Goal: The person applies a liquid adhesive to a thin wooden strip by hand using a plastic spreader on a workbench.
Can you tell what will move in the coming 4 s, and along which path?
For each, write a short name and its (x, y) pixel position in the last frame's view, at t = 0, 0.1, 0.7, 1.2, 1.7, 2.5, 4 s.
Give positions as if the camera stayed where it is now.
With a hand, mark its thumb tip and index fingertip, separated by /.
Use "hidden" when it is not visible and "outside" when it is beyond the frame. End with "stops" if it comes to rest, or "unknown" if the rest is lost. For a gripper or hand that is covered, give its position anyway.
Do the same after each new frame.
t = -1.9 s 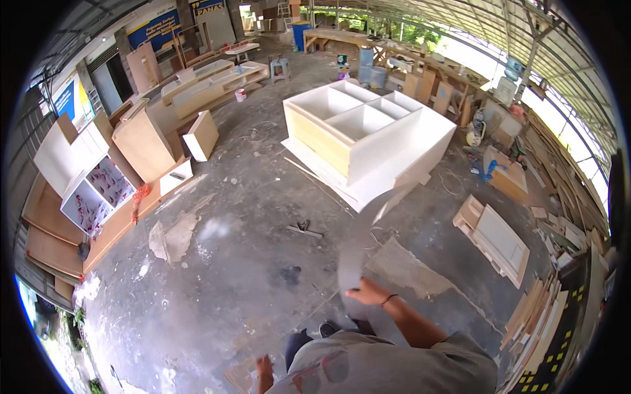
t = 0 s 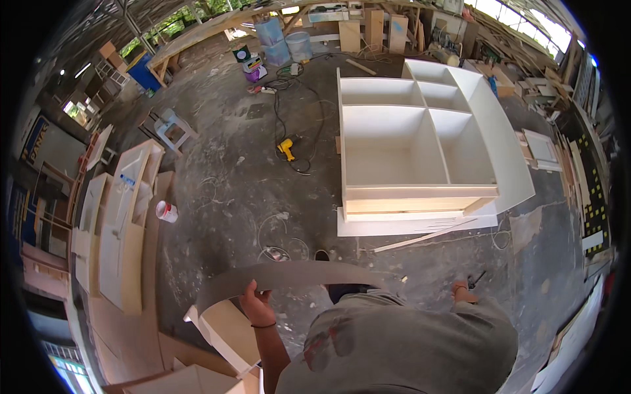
long dark wood-grain strip: (276, 274) (249, 256) (181, 120) (217, 59) (244, 45) (254, 26) (263, 21)
left hand: (251, 277)/(250, 270) (231, 257)/(230, 249) (173, 117)/(173, 114) (225, 62)/(224, 59) (243, 40)/(243, 41) (246, 21)/(242, 22) (261, 14)/(256, 19)
right hand: (446, 288)/(445, 290) (426, 292)/(424, 295) (380, 216)/(382, 219) (339, 184)/(339, 189) (363, 86)/(365, 90) (362, 36)/(362, 37) outside

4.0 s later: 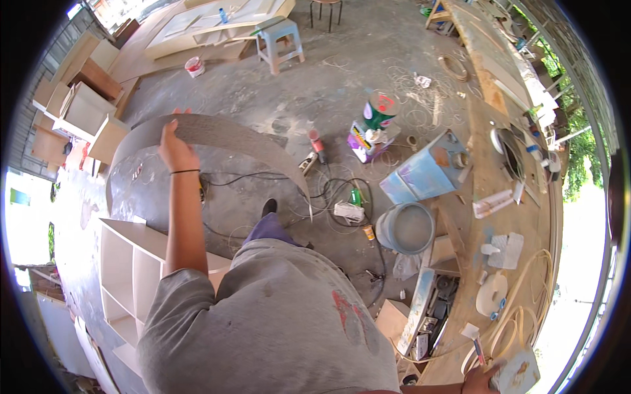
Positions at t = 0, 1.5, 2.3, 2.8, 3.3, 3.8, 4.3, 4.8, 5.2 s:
long dark wood-grain strip: (202, 130) (266, 1) outside outside outside outside outside outside outside
rag-wrapped glue bottle: (496, 379) (350, 35) (409, 25) (458, 5) (494, 33) (499, 51) (500, 57) (497, 35) (497, 35)
white plastic spreader: (518, 372) (365, 3) (424, 4) outside (504, 23) (512, 40) (514, 45) (504, 20) (504, 20)
left hand: (170, 126)/(168, 117) outside outside outside outside outside outside outside outside
right hand: (501, 357)/(510, 372) (351, 46)/(363, 44) (413, 41)/(425, 47) (466, 23)/(475, 28) (507, 48)/(513, 55) (509, 68)/(515, 75) (507, 75)/(506, 75) (492, 61)/(493, 66) (478, 47)/(487, 52)

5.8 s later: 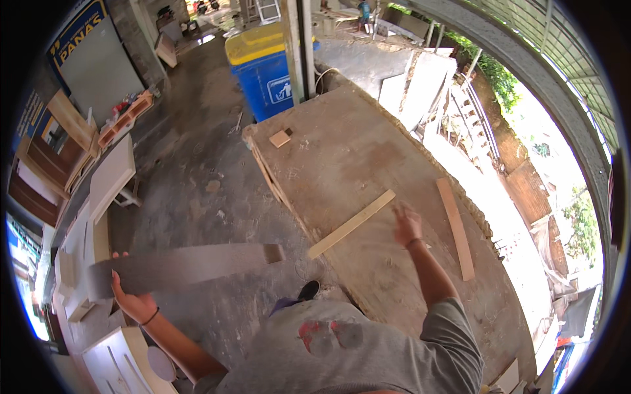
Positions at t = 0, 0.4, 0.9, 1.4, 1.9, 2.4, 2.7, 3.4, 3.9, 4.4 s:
long dark wood-grain strip: (173, 268) (152, 281) (165, 258) (274, 141) (369, 105) (318, 168) (326, 162) (313, 171) (337, 228) (347, 265)
pale wooden slat: (352, 224) (362, 218) (462, 242) stops
left hand: (112, 271)/(115, 251) (101, 278)/(99, 256) (72, 230)/(77, 202) (147, 9)/outside (241, 6)/(254, 8) (289, 139)/(289, 135) (270, 145)/(273, 146) (304, 132)/(300, 128) (274, 150)/(280, 154) (283, 167)/(279, 177)
right hand: (401, 228)/(397, 208) (371, 224)/(364, 210) (442, 230)/(451, 218) (329, 297)/(345, 241) (460, 290)/(467, 248) (417, 282)/(426, 281) (397, 253)/(413, 251) (378, 264)/(395, 260) (392, 310)/(399, 318) (387, 320)/(397, 327)

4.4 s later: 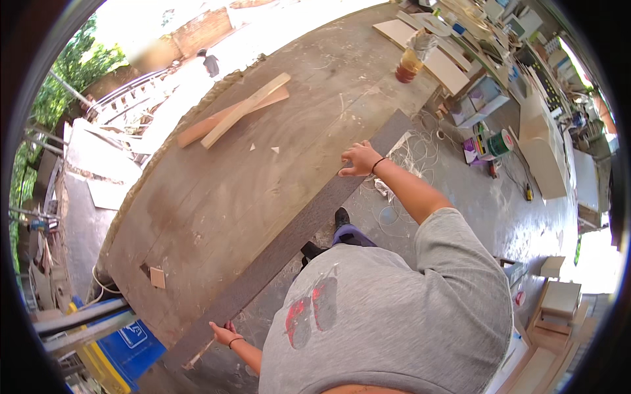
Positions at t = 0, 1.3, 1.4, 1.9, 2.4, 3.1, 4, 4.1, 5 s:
long dark wood-grain strip: (291, 239) (394, 142) stops
rag-wrapped glue bottle: (414, 56) (410, 58) (406, 63) (361, 118) (378, 137) (351, 143) (343, 113) stops
white plastic spreader: (432, 24) (429, 22) (424, 23) (389, 44) (419, 45) (427, 90) (428, 104) (426, 106) (421, 111)
left hand: (207, 322)/(218, 322) (322, 175)/(300, 170) (344, 148)/(322, 135) (384, 113)/(352, 82) (403, 134)/(378, 97) (392, 132)/(367, 113) (393, 104)/(361, 87) (392, 104)/(361, 88) (393, 106)/(365, 84)
right hand: (340, 177)/(346, 163) (406, 47)/(415, 35) (400, 54)/(406, 39) (389, 99)/(381, 72) (408, 80)/(402, 75) (416, 111)/(405, 106) (418, 117)/(395, 110) stops

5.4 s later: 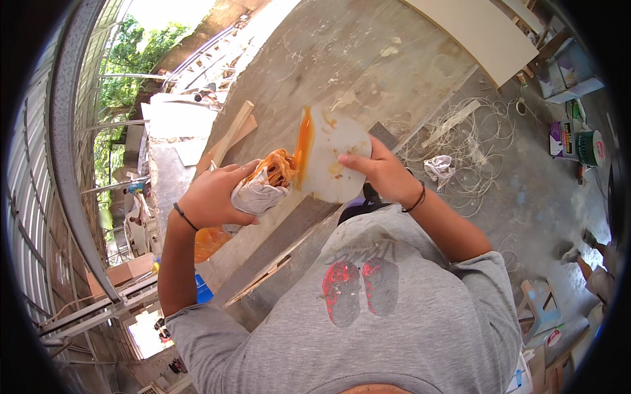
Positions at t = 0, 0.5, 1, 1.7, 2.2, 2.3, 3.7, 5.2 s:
rag-wrapped glue bottle: (246, 202) (253, 190) (225, 169) (223, 178) stops
white plastic spreader: (332, 155) (321, 150) (463, 186) (398, 188) (405, 184) (399, 180) (353, 197) (372, 161)
left hand: (253, 221)/(260, 159) (267, 199)/(259, 146) (240, 167)/(214, 150) (247, 179)/(215, 166) (313, 243)/(297, 222) (314, 240)/(300, 223) (345, 213)/(336, 189) (340, 212)/(334, 192)
right hand: (340, 158)/(330, 137) (340, 177)/(343, 136) (495, 243)/(487, 185) (441, 234)/(412, 173) (449, 222)/(415, 162) (444, 216)/(408, 159) (349, 221)/(358, 188) (362, 189)/(367, 161)

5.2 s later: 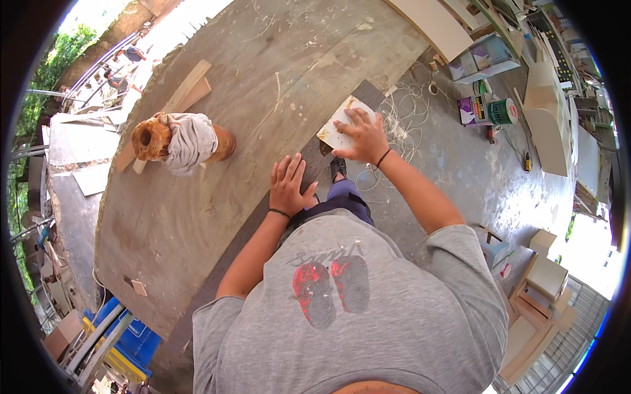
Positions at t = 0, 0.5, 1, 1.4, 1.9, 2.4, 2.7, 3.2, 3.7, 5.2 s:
white plastic spreader: (345, 123) (350, 119) (359, 110) (356, 110) (365, 106) (366, 105) (375, 113) (379, 118) (363, 130) (340, 132)
right hand: (336, 153)/(338, 124) (340, 146)/(342, 119) (350, 140)/(350, 111) (348, 138)/(349, 112) (357, 133)/(356, 107) (358, 131)/(357, 106) (367, 137)/(368, 116) (369, 145)/(372, 118) (358, 159)/(355, 130) (329, 163)/(331, 134)

